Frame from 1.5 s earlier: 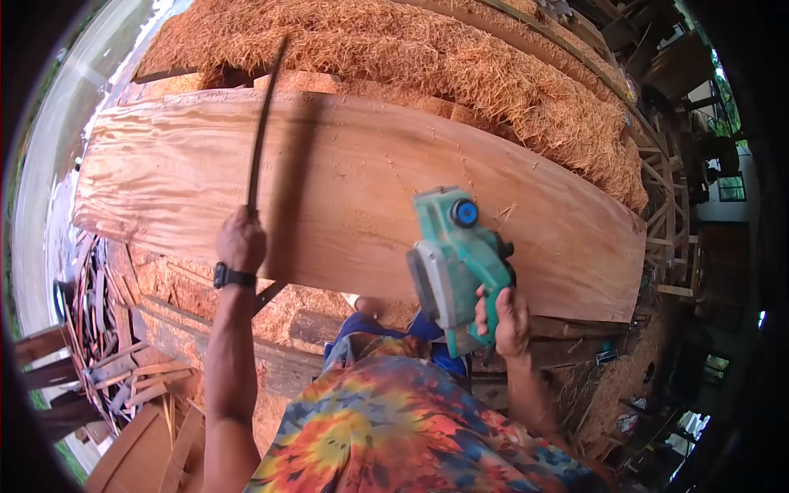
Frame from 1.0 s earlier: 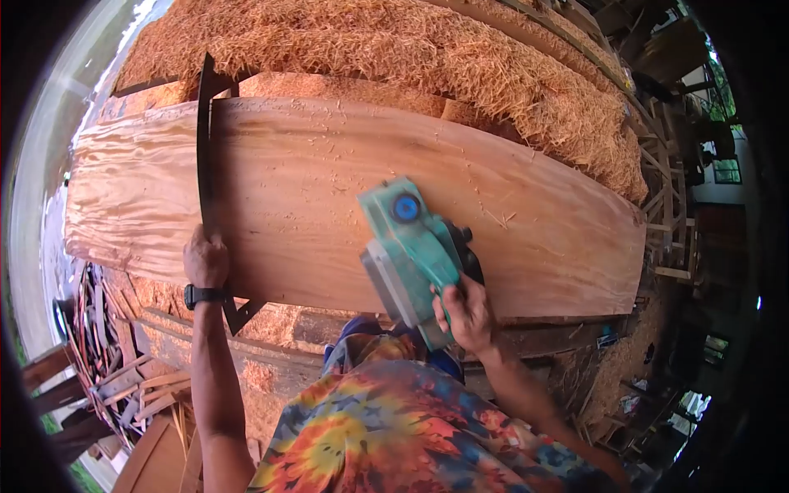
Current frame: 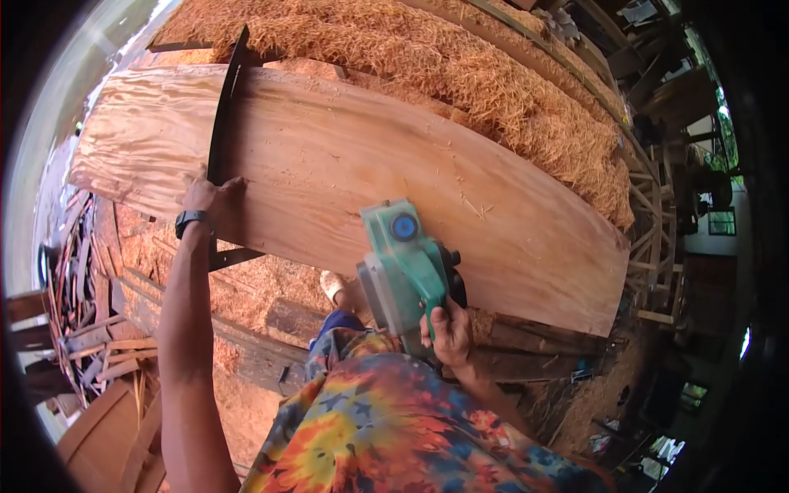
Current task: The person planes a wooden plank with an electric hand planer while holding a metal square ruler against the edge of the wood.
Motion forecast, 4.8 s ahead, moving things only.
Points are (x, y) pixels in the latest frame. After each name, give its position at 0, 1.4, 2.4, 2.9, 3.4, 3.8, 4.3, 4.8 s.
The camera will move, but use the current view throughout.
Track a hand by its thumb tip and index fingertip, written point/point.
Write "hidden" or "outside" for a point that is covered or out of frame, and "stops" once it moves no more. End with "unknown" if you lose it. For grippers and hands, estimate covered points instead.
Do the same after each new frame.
green electric hand planer: (409, 274) (419, 281) (445, 307) (407, 181) (441, 239) (462, 276) (432, 137) (483, 294)
left hand: (240, 181)/(199, 164) (239, 178)/(201, 172) (238, 175)/(203, 177) stops
right hand: (436, 305)/(421, 304) (461, 294)/(439, 296) (482, 332)/(462, 329) (435, 159)/(422, 179) (466, 241)/(455, 253) (495, 298)/(476, 301) (460, 99)/(444, 122) (521, 323)/(496, 321)

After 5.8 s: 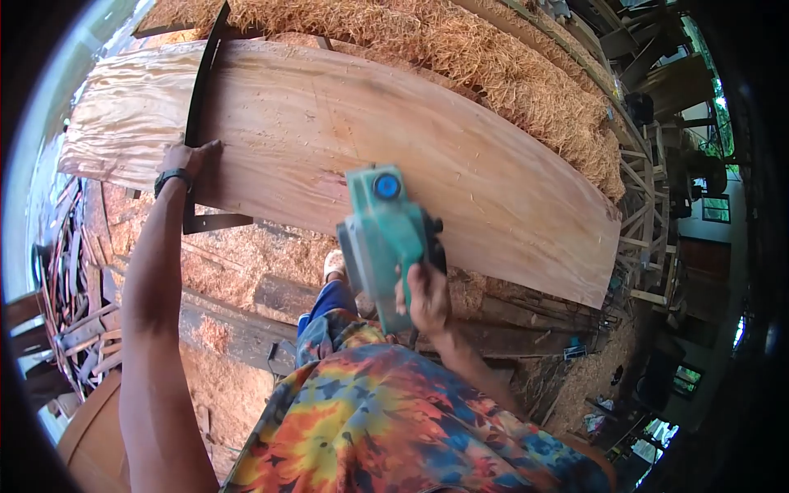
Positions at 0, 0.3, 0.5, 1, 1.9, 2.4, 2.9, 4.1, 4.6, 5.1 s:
green electric hand planer: (387, 242) (366, 200) (342, 121) (352, 149) (378, 90) (410, 245) (390, 93) (324, 95) (415, 272) (414, 197)
right hand: (415, 266)/(398, 272) (390, 205)/(377, 224) (360, 90)/(355, 121) (365, 129)/(364, 150) (400, 46)/(390, 72) (443, 270)/(424, 277) (421, 51)/(406, 77) (327, 47)/(331, 76) (442, 301)/(429, 305) (454, 195)/(432, 213)

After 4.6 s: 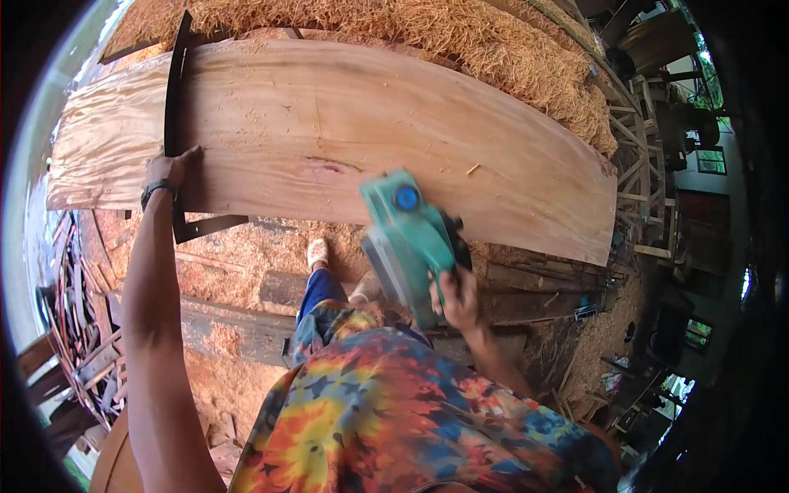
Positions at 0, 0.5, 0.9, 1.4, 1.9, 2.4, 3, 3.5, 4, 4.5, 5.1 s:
green electric hand planer: (412, 246) (400, 171) (359, 84) (306, 214) (239, 58) (284, 191) (245, 65) (283, 154) (296, 157) (283, 98) (247, 168)
black metal L-shaped square ruler: (170, 126) (172, 124) (171, 128) (171, 127) (176, 124) (135, 132) (132, 127) (131, 131) stops
left hand: (195, 146)/(163, 164) (197, 148)/(164, 163) (198, 149)/(168, 161) (197, 148)/(162, 161) (188, 152)/(169, 144) (138, 166)/(134, 147) (146, 160)/(132, 151) (148, 161)/(122, 167) stops
right hand: (443, 273)/(431, 279) (441, 164)/(421, 185) (384, 36)/(370, 66) (322, 230)/(316, 242) (245, 11)/(248, 42) (304, 219)/(305, 233) (259, 36)/(264, 65) (309, 144)/(304, 172) (327, 148)/(320, 175) (303, 48)/(301, 82) (261, 159)/(262, 186)

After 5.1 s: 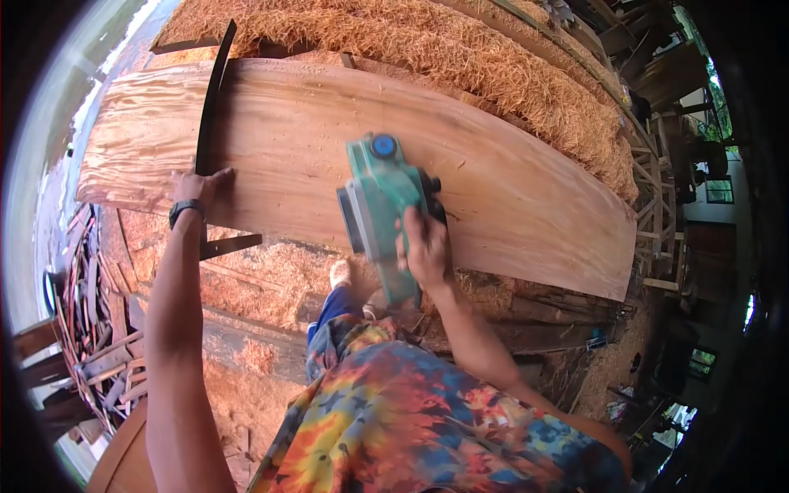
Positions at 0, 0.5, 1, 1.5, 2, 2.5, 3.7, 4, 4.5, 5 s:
green electric hand planer: (388, 212) (344, 104) (377, 251) (325, 99) (378, 246) (340, 130) (367, 115) (372, 150) (366, 210) (339, 107)
left hand: (231, 170)/(192, 175) (228, 168)/(193, 178) (229, 169)/(192, 165) (228, 172)/(192, 159) (231, 170)/(194, 159) (228, 170)/(189, 159) (230, 170)/(193, 176) stops
right hand: (410, 208)/(399, 231) (351, 61)/(347, 84) (396, 271)/(388, 277) (338, 51)/(334, 82) (411, 256)/(396, 267) (357, 95)/(352, 123) (389, 71)/(381, 100) (395, 114)/(386, 139) (384, 210)/(377, 227) (347, 62)/(348, 92)

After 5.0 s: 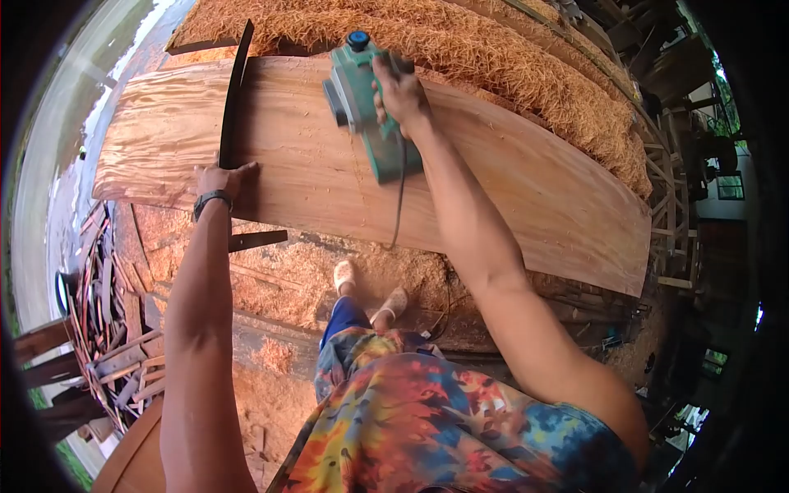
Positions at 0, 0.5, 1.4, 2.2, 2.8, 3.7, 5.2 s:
green electric hand planer: (367, 101) (467, 252) (498, 238) (480, 120) (543, 337) (508, 398) (516, 382)
black metal L-shaped square ruler: (227, 136) (228, 131) (226, 131) (226, 131) (226, 130) (421, 164) (461, 190)
right hand: (375, 58)/(375, 87) (503, 272)/(481, 275) (528, 247)/(508, 254) (505, 88)/(491, 98) (557, 356)/(560, 342) (521, 384)/(519, 384) (516, 374)/(516, 375)

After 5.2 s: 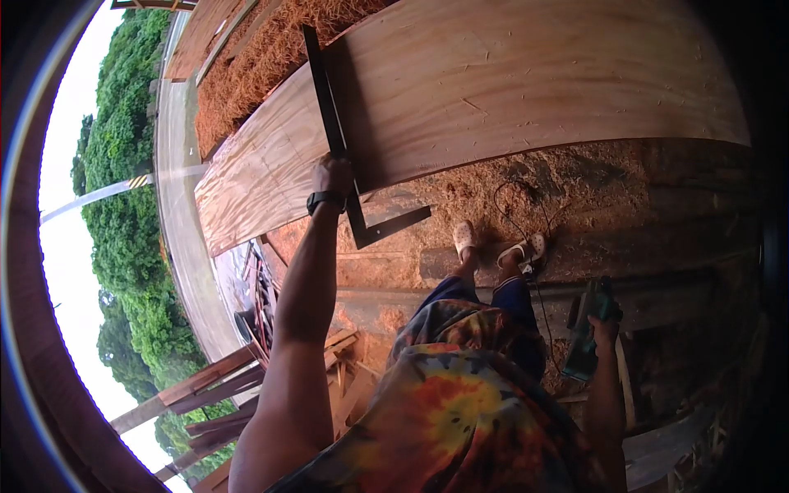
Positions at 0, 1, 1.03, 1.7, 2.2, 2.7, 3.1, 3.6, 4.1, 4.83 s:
green electric hand planer: (592, 328) (583, 327) (583, 328) (570, 334) (499, 338) (347, 300) (268, 265) (255, 252) (230, 203) (238, 217)
black metal L-shaped square ruler: (335, 141) (364, 124) (364, 124) (324, 152) (229, 210) (235, 202) (229, 205) (234, 197) stops
left hand: (345, 154)/(339, 160) (358, 115)/(356, 143) (362, 116)/(356, 143) (332, 165)/(331, 168) (233, 216)/(233, 219) (235, 206)/(236, 205) (225, 204)/(235, 211) (243, 207)/(241, 208) (240, 213)/(239, 211) (234, 212)/(238, 211)
right hand: (590, 315)/(593, 316) (581, 317)/(583, 323) (581, 318)/(583, 323) (572, 319)/(575, 319) (517, 337)/(522, 332) (344, 324)/(352, 300) (257, 280)/(274, 261) (252, 269)/(267, 264) (222, 200)/(240, 201) (229, 212)/(246, 215)

